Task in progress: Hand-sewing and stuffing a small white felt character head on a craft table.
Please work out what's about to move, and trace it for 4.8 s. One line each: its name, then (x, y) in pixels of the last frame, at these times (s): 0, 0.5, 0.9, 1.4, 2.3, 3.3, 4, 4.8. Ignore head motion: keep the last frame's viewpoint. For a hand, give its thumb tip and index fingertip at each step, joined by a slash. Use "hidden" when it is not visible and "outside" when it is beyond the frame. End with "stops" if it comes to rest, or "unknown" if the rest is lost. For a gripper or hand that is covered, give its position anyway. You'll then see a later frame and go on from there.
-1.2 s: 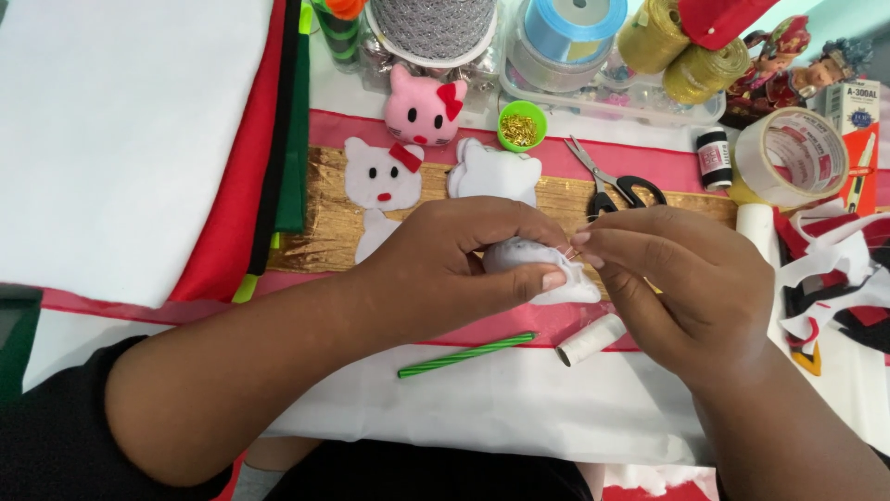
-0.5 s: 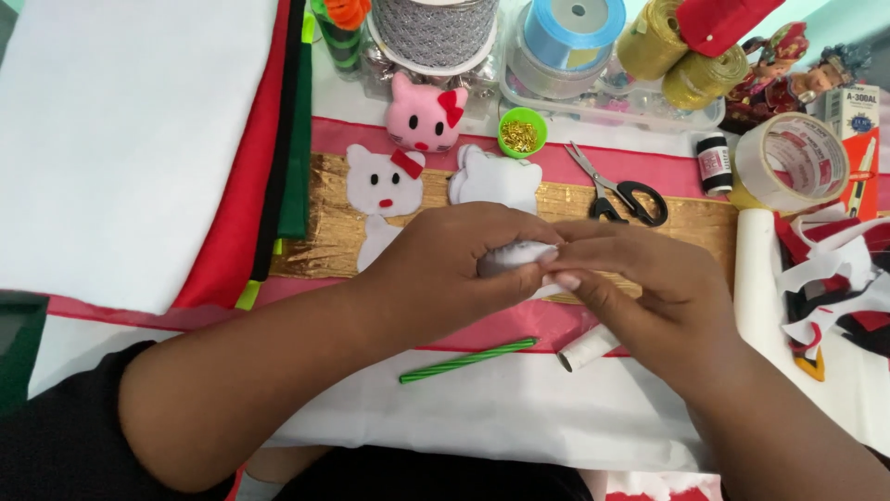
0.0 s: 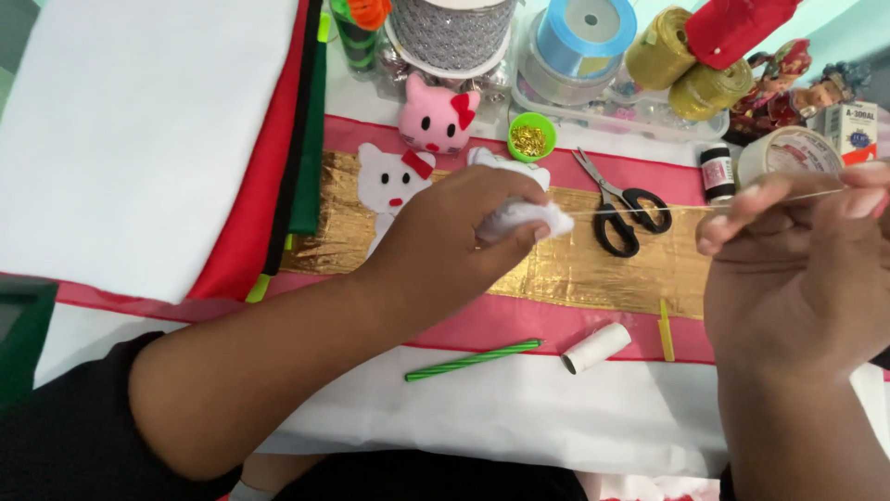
white stuffed felt character head: (526, 220) (480, 123) (482, 127) (493, 134) (570, 241) (569, 234) stops
sewing needle with white thread: (851, 191) (608, 318) (584, 445) (581, 380) (577, 275) (578, 273) (578, 272) (568, 270)
left hand: (536, 228)/(544, 202) (481, 133)/(493, 90) (485, 133)/(498, 92) (498, 143)/(508, 105) (555, 257)/(589, 222) (551, 261)/(587, 238) (540, 256)/(584, 242) (553, 246)/(587, 208)
right hand: (844, 191)/(834, 178) (615, 306)/(600, 310) (584, 451)/(584, 455) (574, 405)/(573, 416) (582, 298)/(574, 285) (582, 294)/(575, 286) (584, 289)/(582, 278) (581, 277)/(590, 250)

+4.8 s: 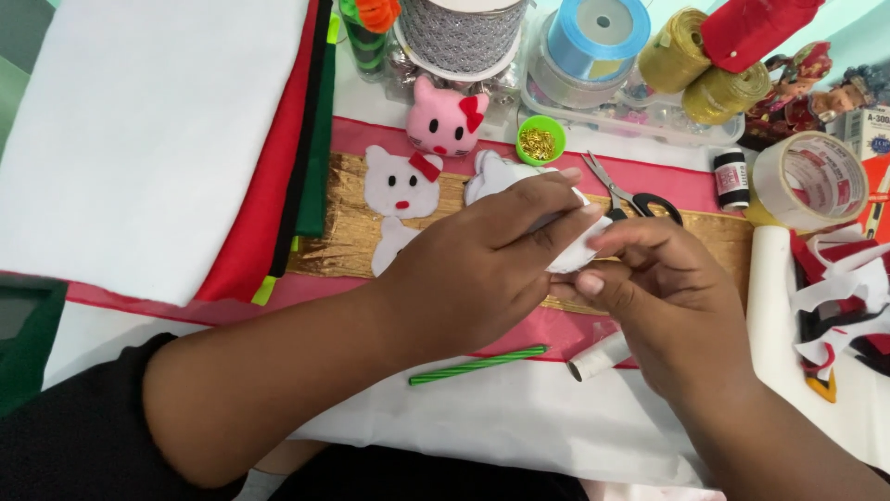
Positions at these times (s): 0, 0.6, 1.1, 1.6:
white stuffed felt character head: (570, 237) (552, 266) (556, 273) (549, 281)
sewing needle with white thread: (573, 276) (851, 163) (761, 139) (825, 123)
left hand: (558, 251)/(594, 213) (536, 270)/(575, 244) (535, 276)/(578, 255) (532, 281)/(571, 269)
right hand: (586, 282)/(597, 255) (870, 163)/(874, 155) (773, 138)/(799, 144) (850, 131)/(846, 134)

